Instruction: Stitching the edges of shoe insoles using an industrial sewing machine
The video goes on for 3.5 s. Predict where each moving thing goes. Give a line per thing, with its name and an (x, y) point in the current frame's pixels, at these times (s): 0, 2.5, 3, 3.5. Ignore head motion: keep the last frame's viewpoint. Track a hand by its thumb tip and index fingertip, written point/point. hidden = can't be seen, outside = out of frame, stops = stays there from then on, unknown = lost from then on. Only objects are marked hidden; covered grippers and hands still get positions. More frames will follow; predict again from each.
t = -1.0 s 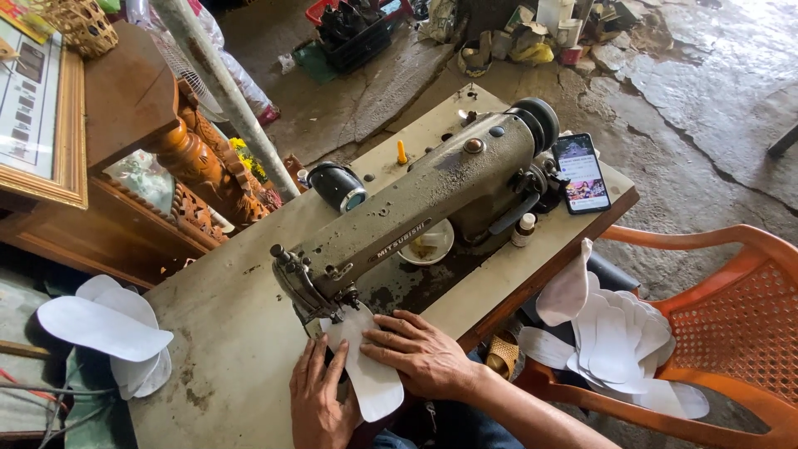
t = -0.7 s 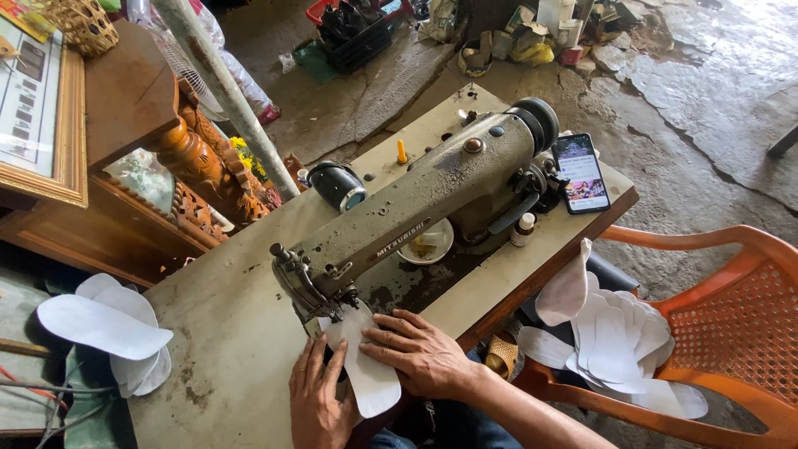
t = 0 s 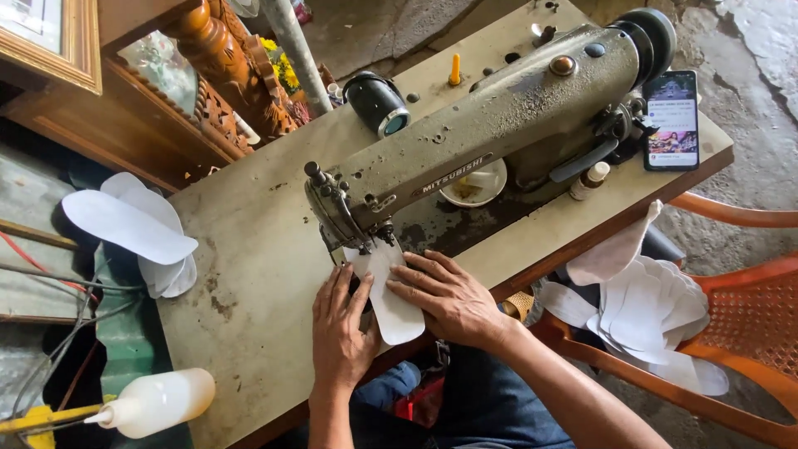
white shoe insole: (390, 293) (397, 267) (397, 261) (382, 257)
right hand: (413, 304)/(387, 281) (418, 322)/(400, 285) (419, 317)/(402, 285) (415, 316)/(410, 286)

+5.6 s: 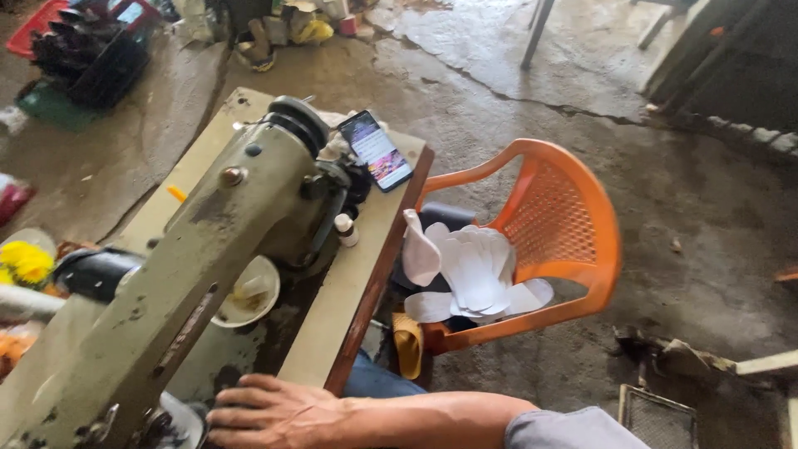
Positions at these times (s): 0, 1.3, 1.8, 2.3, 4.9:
white shoe insole: (182, 422) outside outside outside outside
left hand: (197, 431)/(194, 440) outside outside outside outside
right hand: outside/(212, 437) outside outside outside (254, 441)/(227, 429)

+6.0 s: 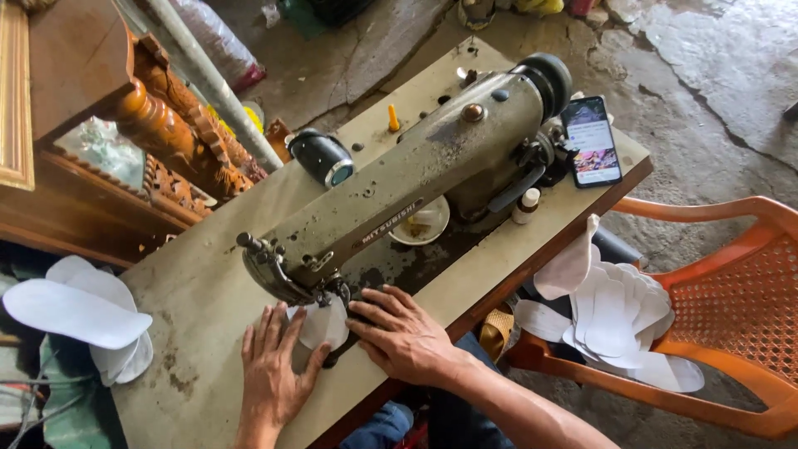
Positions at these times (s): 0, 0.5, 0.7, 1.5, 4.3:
white shoe insole: (320, 319) (312, 313) (313, 312) (269, 332) (330, 327)
left hand: (325, 347)/(303, 308) (327, 335)/(308, 309) (326, 333)/(306, 310) (335, 351)/(310, 323) (371, 362)/(363, 351)
right hand: (358, 342)/(346, 321) (354, 348)/(342, 323) (350, 351)/(343, 322) (350, 351)/(342, 319) (377, 344)/(360, 321)

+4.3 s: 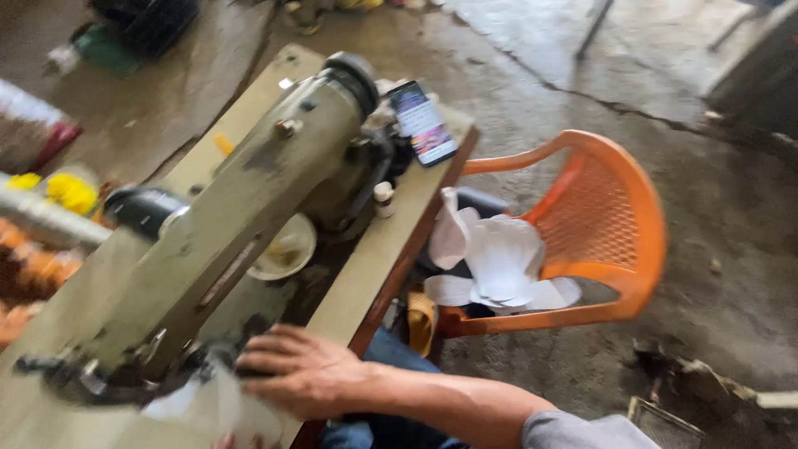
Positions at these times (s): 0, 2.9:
white shoe insole: (214, 405) (204, 388)
left hand: (282, 416)/(269, 409) (186, 417)/(185, 412)

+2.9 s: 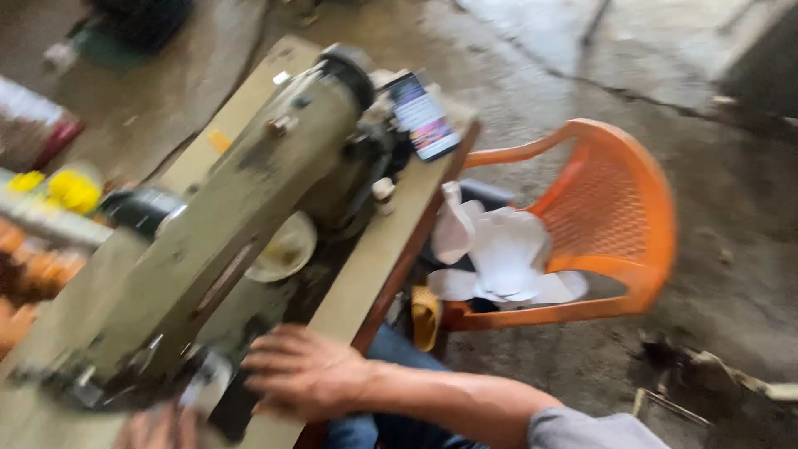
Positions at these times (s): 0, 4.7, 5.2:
right hand: (260, 411)/(252, 384) (495, 274)/(505, 276) (523, 244)/(527, 247)

